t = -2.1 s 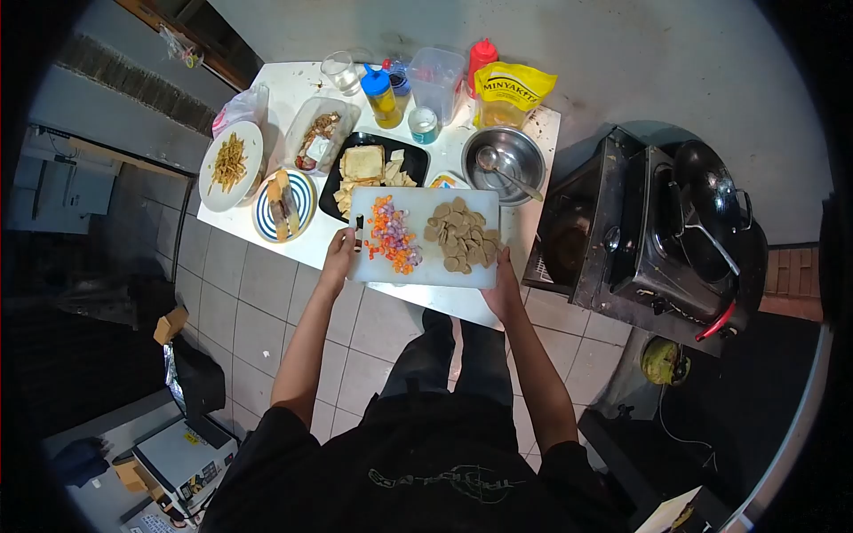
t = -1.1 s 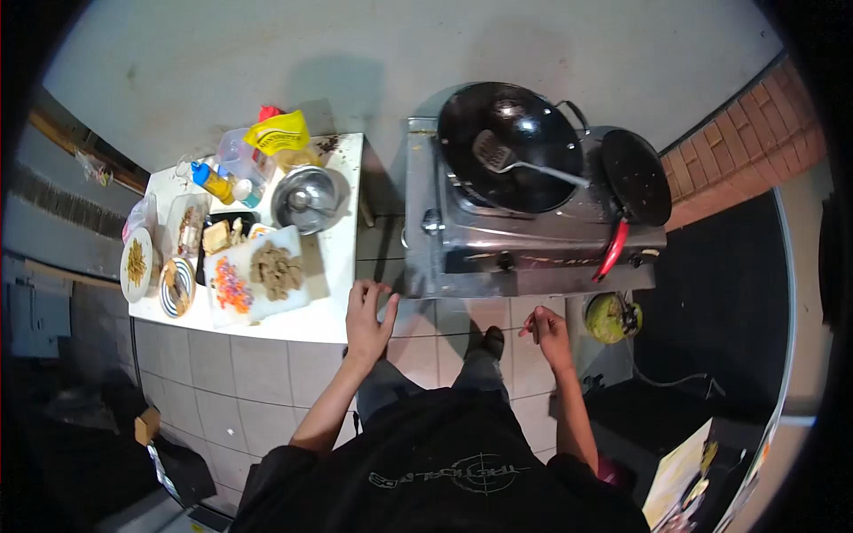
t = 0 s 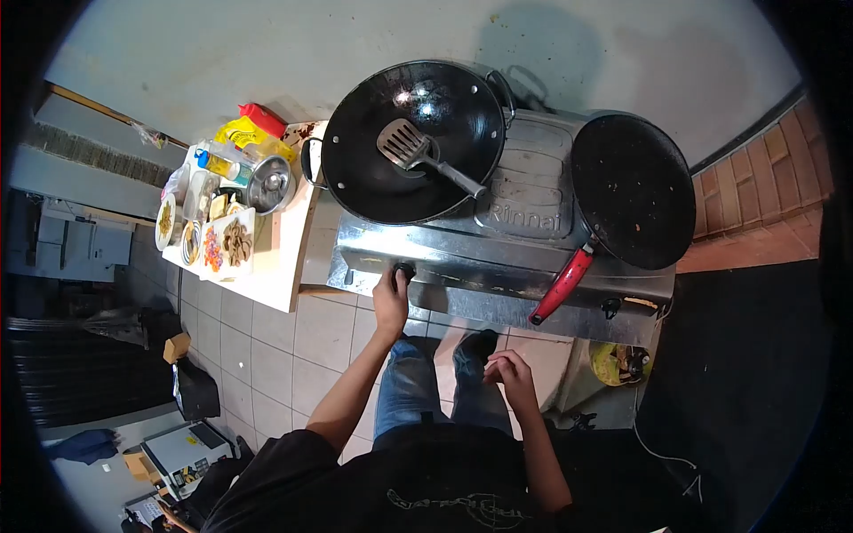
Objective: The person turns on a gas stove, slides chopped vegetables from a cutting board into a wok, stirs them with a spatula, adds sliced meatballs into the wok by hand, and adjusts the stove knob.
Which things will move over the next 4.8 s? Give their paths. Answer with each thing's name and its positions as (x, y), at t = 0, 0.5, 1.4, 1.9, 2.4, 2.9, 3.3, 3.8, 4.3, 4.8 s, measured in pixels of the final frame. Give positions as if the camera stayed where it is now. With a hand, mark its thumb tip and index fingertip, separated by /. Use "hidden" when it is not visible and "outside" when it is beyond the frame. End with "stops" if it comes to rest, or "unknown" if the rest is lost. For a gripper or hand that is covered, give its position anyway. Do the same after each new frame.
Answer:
white plastic cutting board: (227, 244) (227, 244) (227, 244) (227, 244) (230, 246) (204, 246) (246, 246) (258, 255) (252, 264) (248, 263)
slotted metal spatula: (431, 161) (431, 161) (431, 161) (431, 161) (431, 161) (431, 161) (431, 161) (419, 160) (409, 150) (420, 135)
black stove knob: (404, 272) (405, 273) (373, 274) (353, 274) stops
chopped orange and purple vegetables: (213, 248) (213, 248) (213, 248) (213, 248) (216, 249) (191, 251) (221, 257) (229, 280) (227, 291) (226, 288)
left hand: (401, 267)/(400, 272) (395, 267)/(401, 280) (270, 356)/(278, 356) (191, 288)/(195, 287) (207, 264)/(212, 262) (175, 270)/(188, 262) (189, 275)/(204, 264) (201, 315)/(212, 302) (199, 328)/(212, 313) (200, 325)/(210, 311)
right hand: (500, 355)/(491, 357) (509, 365)/(498, 367) (325, 315)/(327, 319) (255, 268)/(260, 273) (261, 247)/(265, 247) (245, 251)/(252, 254) (268, 258)/(270, 266) (450, 180)/(473, 160) (405, 152)/(410, 138) (417, 128)/(427, 125)

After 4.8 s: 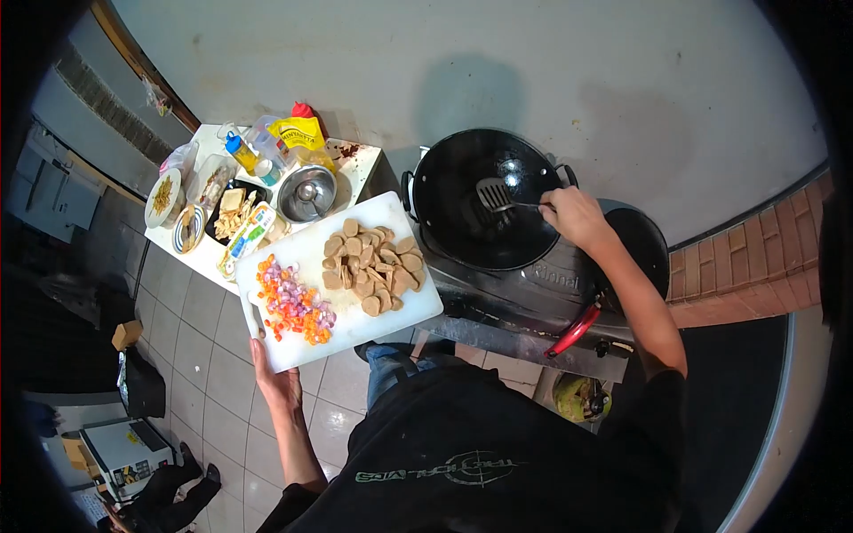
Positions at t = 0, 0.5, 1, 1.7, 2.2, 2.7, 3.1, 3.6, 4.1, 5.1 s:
white plastic cutting board: (339, 281) (340, 275) (343, 271) (343, 266) (353, 258) (366, 252) (358, 249) (336, 253) (340, 251) (342, 246)
slotted metal spatula: (517, 204) (518, 202) (526, 194) (540, 187) (559, 215) (597, 244) (557, 200) (518, 178) (535, 174) (592, 225)
chopped orange and purple vegetables: (293, 302) (297, 297) (298, 291) (298, 287) (301, 276) (304, 266) (297, 267) (288, 276) (290, 270) (288, 257)
left hand: (253, 339)/(260, 324) (255, 334)/(264, 319) (257, 330)/(264, 314) (259, 326)/(266, 311) (252, 314)/(263, 296) (248, 301)/(266, 286) (245, 302)/(259, 287) (246, 313)/(257, 300) (244, 305)/(256, 291) (232, 280)/(247, 266)
right hand: (543, 206)/(546, 205) (541, 207)/(542, 204) (540, 201)/(542, 199) (593, 228)/(585, 201) (607, 268)/(605, 251) (625, 297)/(630, 288) (587, 209)/(593, 207) (542, 177)/(552, 179) (563, 193)/(571, 189) (629, 269)/(622, 271)

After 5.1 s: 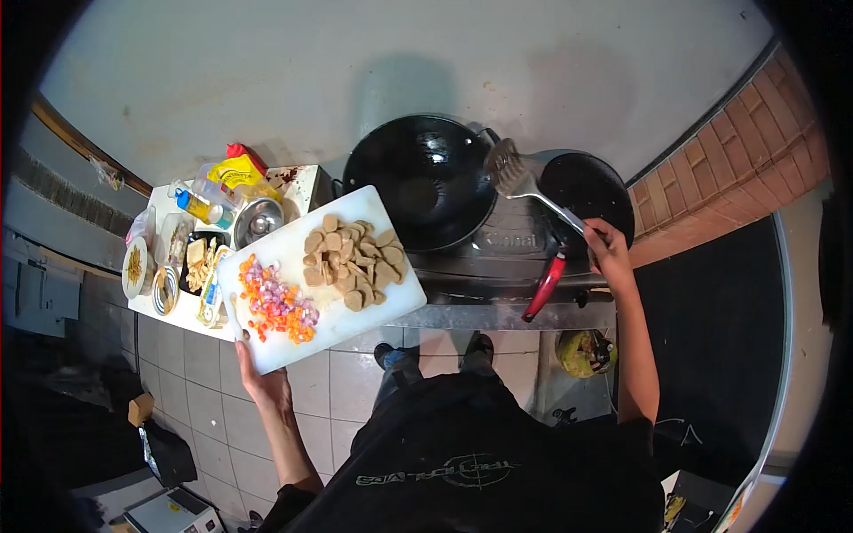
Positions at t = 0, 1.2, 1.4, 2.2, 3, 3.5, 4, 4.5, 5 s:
white plastic cutting board: (321, 278) (314, 279) (296, 282) (266, 292) (274, 289) (274, 283) (276, 279) stops
slotted metal spatula: (540, 196) (505, 181) (374, 188) (167, 398) stops
chopped orange and purple vegetables: (277, 302) (272, 300) (255, 299) (202, 307) (175, 333) (188, 303) (193, 278) (198, 267) (207, 256)
left hand: (237, 342)/(244, 322) (236, 341)/(247, 330) (224, 336)/(237, 325) (204, 326)/(218, 314) (257, 330)/(212, 273) (260, 288)/(248, 249) (258, 266)/(261, 240) (265, 255)/(268, 236) (259, 244)/(263, 229)
right hand: (585, 225)/(580, 227) (577, 209)/(585, 220) (524, 215)/(518, 213) (356, 264)/(337, 260) (349, 291)/(337, 274) (348, 293)/(337, 276) (350, 290)/(336, 274) (353, 284)/(338, 271) (353, 284)/(338, 269)

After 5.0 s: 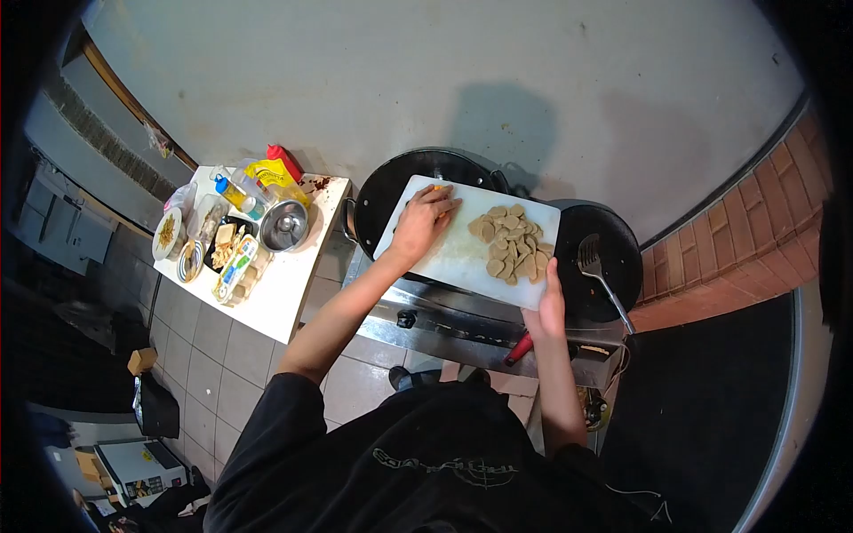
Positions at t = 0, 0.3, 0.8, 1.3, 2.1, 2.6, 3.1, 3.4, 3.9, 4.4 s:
chopped orange and purple vegetables: (435, 196) (435, 197) hidden hidden (406, 199) stops
left hand: (447, 210)/(457, 196) (441, 202)/(448, 191) (424, 189)/(427, 181) (442, 205)/(435, 170) (453, 204)/(465, 184) (439, 189)/(447, 170) (421, 188)/(425, 176) (457, 233)/(461, 200) (420, 170)/(418, 163) (414, 162)/(416, 156)

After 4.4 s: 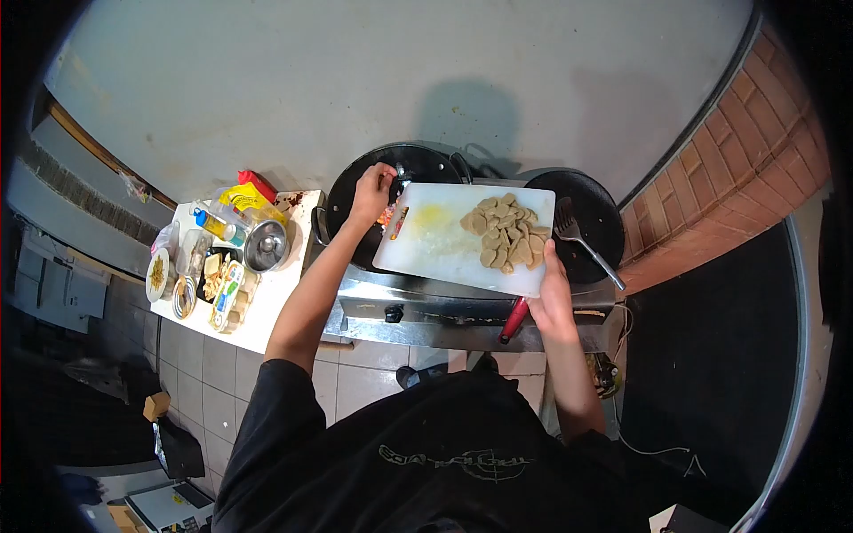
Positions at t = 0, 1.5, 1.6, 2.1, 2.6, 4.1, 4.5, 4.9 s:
white plastic cutting board: (467, 239) (387, 300) (355, 313) (264, 330) (260, 318) (215, 301) (213, 296) (215, 294)
left hand: (390, 177)/(392, 171) (309, 322)/(322, 316) (292, 333)/(300, 328) (233, 350)/(236, 347) (239, 342)/(241, 340) (193, 325)/(192, 321) (192, 321)/(192, 319) (183, 340)/(184, 340)
right hand: (551, 239)/(527, 232) (464, 263)/(447, 270) (417, 278)/(404, 284) (299, 300)/(312, 298) (286, 284)/(292, 284) (246, 276)/(246, 273) (243, 276)/(250, 269) (235, 313)/(237, 302)

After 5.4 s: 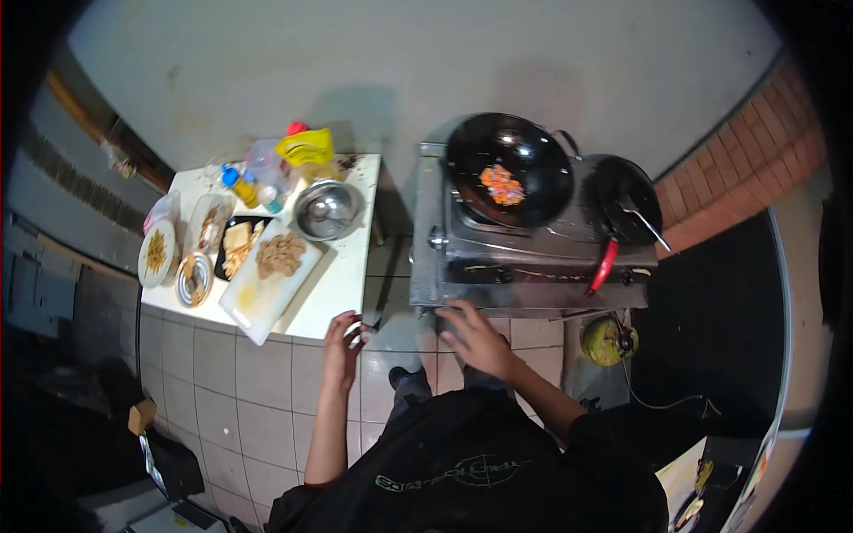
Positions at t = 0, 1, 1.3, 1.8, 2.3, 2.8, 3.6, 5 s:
slotted metal spatula: (638, 215) (638, 215) (638, 215) (638, 215) (638, 215) (640, 212) (586, 170) (524, 125)
left hand: (345, 314)/(353, 311) (696, 403)/(695, 384) (744, 422)/(739, 416) (790, 392)/(793, 392) (682, 223)/(678, 213) (497, 274)/(483, 288) (500, 280)/(492, 288) (443, 179)/(432, 189)
right hand: (447, 336)/(441, 308) (691, 247)/(687, 240) (773, 357)/(774, 366) (815, 311)/(816, 302) (737, 219)/(735, 211) (654, 231)/(659, 220) (596, 152)/(594, 147) (538, 118)/(533, 118)

